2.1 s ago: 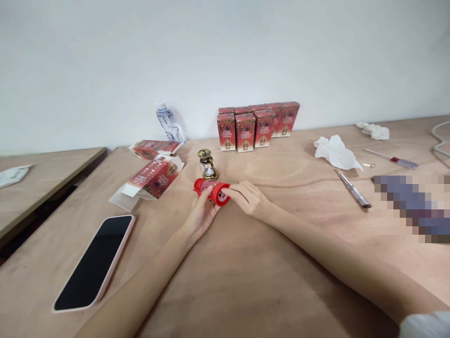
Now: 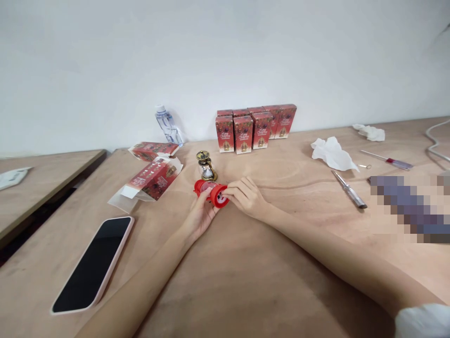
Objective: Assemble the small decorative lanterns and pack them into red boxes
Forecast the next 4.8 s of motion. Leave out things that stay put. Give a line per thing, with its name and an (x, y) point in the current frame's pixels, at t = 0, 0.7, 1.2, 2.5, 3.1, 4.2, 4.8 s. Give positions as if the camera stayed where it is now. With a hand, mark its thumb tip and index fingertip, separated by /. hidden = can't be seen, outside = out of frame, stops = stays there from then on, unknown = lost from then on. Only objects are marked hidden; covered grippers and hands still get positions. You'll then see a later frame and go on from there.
white battery cover: hidden hidden (246, 191) (218, 197) stops
right hand: (225, 195)/(223, 195) (228, 188)/(224, 185) (246, 194)/(245, 193) (222, 201)/(218, 199) (225, 201)/(222, 205) stops

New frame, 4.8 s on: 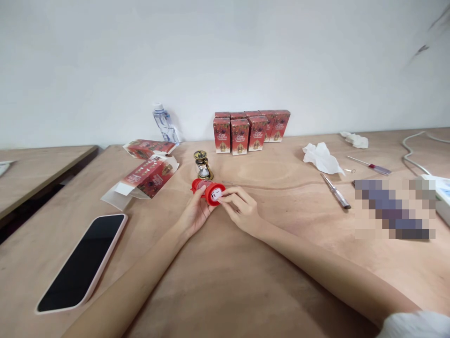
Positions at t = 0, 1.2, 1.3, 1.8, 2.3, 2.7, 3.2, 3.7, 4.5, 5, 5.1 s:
red plastic lantern: (208, 192) (210, 190) (210, 191) (212, 194) (212, 195) (210, 194) (202, 192) stops
white battery cover: (217, 195) (220, 197) (221, 198) (222, 202) (222, 203) (222, 204) (214, 199) stops
left hand: (208, 186)/(213, 185) (212, 188)/(216, 186) (213, 188)/(216, 186) (215, 191)/(217, 188) (215, 191)/(218, 188) (214, 191)/(215, 188) (205, 187)/(206, 184) (208, 188)/(203, 184) stops
right hand: (224, 201)/(218, 204) (222, 197)/(222, 193) (221, 199)/(223, 189) (219, 204)/(221, 193) (219, 205)/(221, 193) (228, 192)/(226, 186) (238, 193)/(234, 195) (236, 190)/(235, 187) (240, 204)/(235, 206) (238, 202)/(226, 201) (236, 206)/(224, 206)

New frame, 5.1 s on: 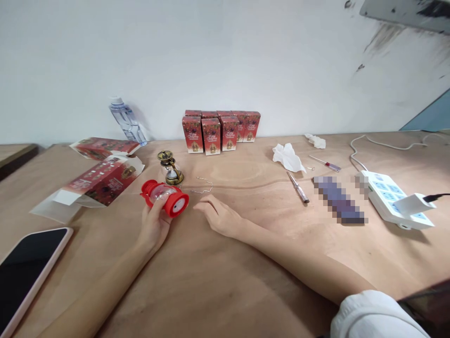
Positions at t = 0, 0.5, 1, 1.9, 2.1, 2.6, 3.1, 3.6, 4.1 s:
red plastic lantern: (164, 197) (173, 200) (178, 203) (181, 202) stops
white battery cover: (179, 206) (184, 208) (187, 212) (190, 215) (190, 213) (189, 211) (190, 213) (192, 216) (192, 219)
small white pull tab: hidden (183, 226) (189, 214) (192, 216) (191, 215) (190, 214) (191, 214) (193, 216) hidden
left hand: (168, 192)/(165, 190) (174, 194)/(176, 193) (179, 199)/(182, 196) (182, 201)/(184, 197) (180, 200)/(184, 196) (180, 200)/(185, 196) (180, 200)/(185, 197) (183, 203)/(188, 197) (183, 205)/(189, 196)
right hand: (204, 209)/(192, 211) (199, 231)/(187, 241) (197, 218)/(191, 222) (197, 218)/(197, 225) (196, 219)/(197, 227) (196, 218)/(197, 225) (196, 219)/(197, 226) (197, 213)/(201, 218) (190, 220)/(197, 210)

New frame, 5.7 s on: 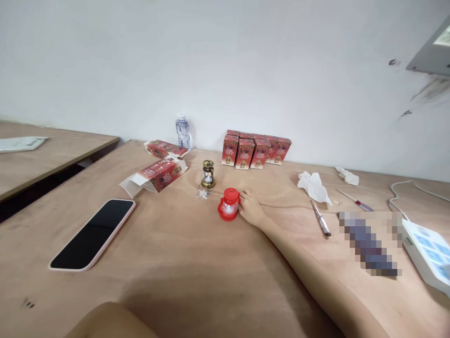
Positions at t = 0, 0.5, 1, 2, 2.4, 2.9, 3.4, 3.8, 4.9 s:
red plastic lantern: (229, 205) (229, 205) (229, 205) (220, 203) (221, 203) (217, 208) (218, 210) (218, 210) (224, 204)
thin wire lantern handle: hidden hidden hidden (248, 192) (245, 192) (241, 204) (238, 205) (238, 205) (244, 191)
right hand: (241, 203)/(232, 200) (240, 201)/(234, 198) (247, 192)/(246, 194) (252, 184)/(254, 199) (248, 186)/(250, 201) (240, 195)/(242, 201) (237, 199)/(241, 204) (237, 199)/(240, 205) (242, 187)/(248, 194)

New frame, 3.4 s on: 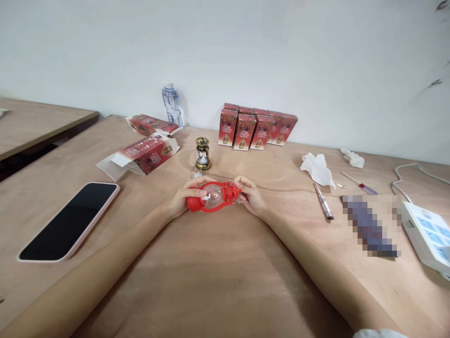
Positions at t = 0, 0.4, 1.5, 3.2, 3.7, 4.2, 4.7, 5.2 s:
red plastic lantern: (212, 195) (212, 195) (219, 188) (261, 167) stops
red cardboard box with white flaps: (147, 155) (147, 155) (147, 155) (116, 128) (198, 187) (197, 188) (188, 200) (186, 198)
thin wire lantern handle: (236, 190) (236, 189) (242, 174) hidden hidden hidden hidden hidden
left hand: (208, 194)/(217, 185) (208, 194)/(217, 185) (221, 197)/(218, 179) (133, 154)/(121, 128) (202, 197)/(204, 184) (208, 211)/(216, 191) (200, 215)/(214, 207) (207, 212)/(208, 197)
right hand: (235, 183)/(238, 188) (234, 183)/(237, 189) (240, 168)/(246, 177) (222, 209)/(236, 184) (234, 213)/(225, 190) (221, 207)/(217, 182) (215, 214)/(212, 188) (218, 208)/(227, 198)

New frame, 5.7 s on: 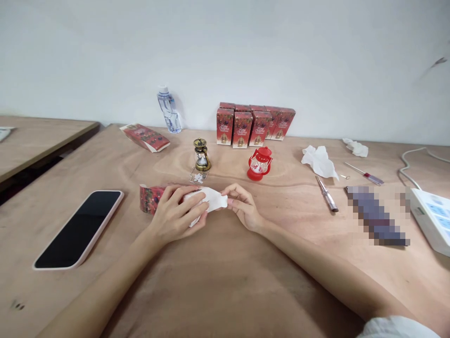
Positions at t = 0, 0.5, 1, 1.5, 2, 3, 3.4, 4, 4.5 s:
red plastic lantern: (259, 163) (259, 163) (259, 163) (259, 163) (259, 163) (259, 163) (259, 163) (259, 164) (223, 167)
red cardboard box with white flaps: (183, 200) (187, 202) (188, 205) (189, 206) (188, 206) (188, 205) (208, 188) (210, 186) (210, 191)
left hand: (204, 207)/(208, 207) (214, 222)/(221, 215) (219, 224)/(230, 223) (218, 220)/(220, 207) (219, 225)/(223, 208) (217, 224)/(219, 230) unknown
right hand: (225, 200)/(223, 197) (217, 218)/(210, 198) (212, 222)/(213, 202) (214, 218)/(212, 200) (214, 221)/(212, 201) (212, 229)/(208, 186) (208, 227)/(203, 213) (252, 164)/(263, 150) (229, 169)/(224, 143)

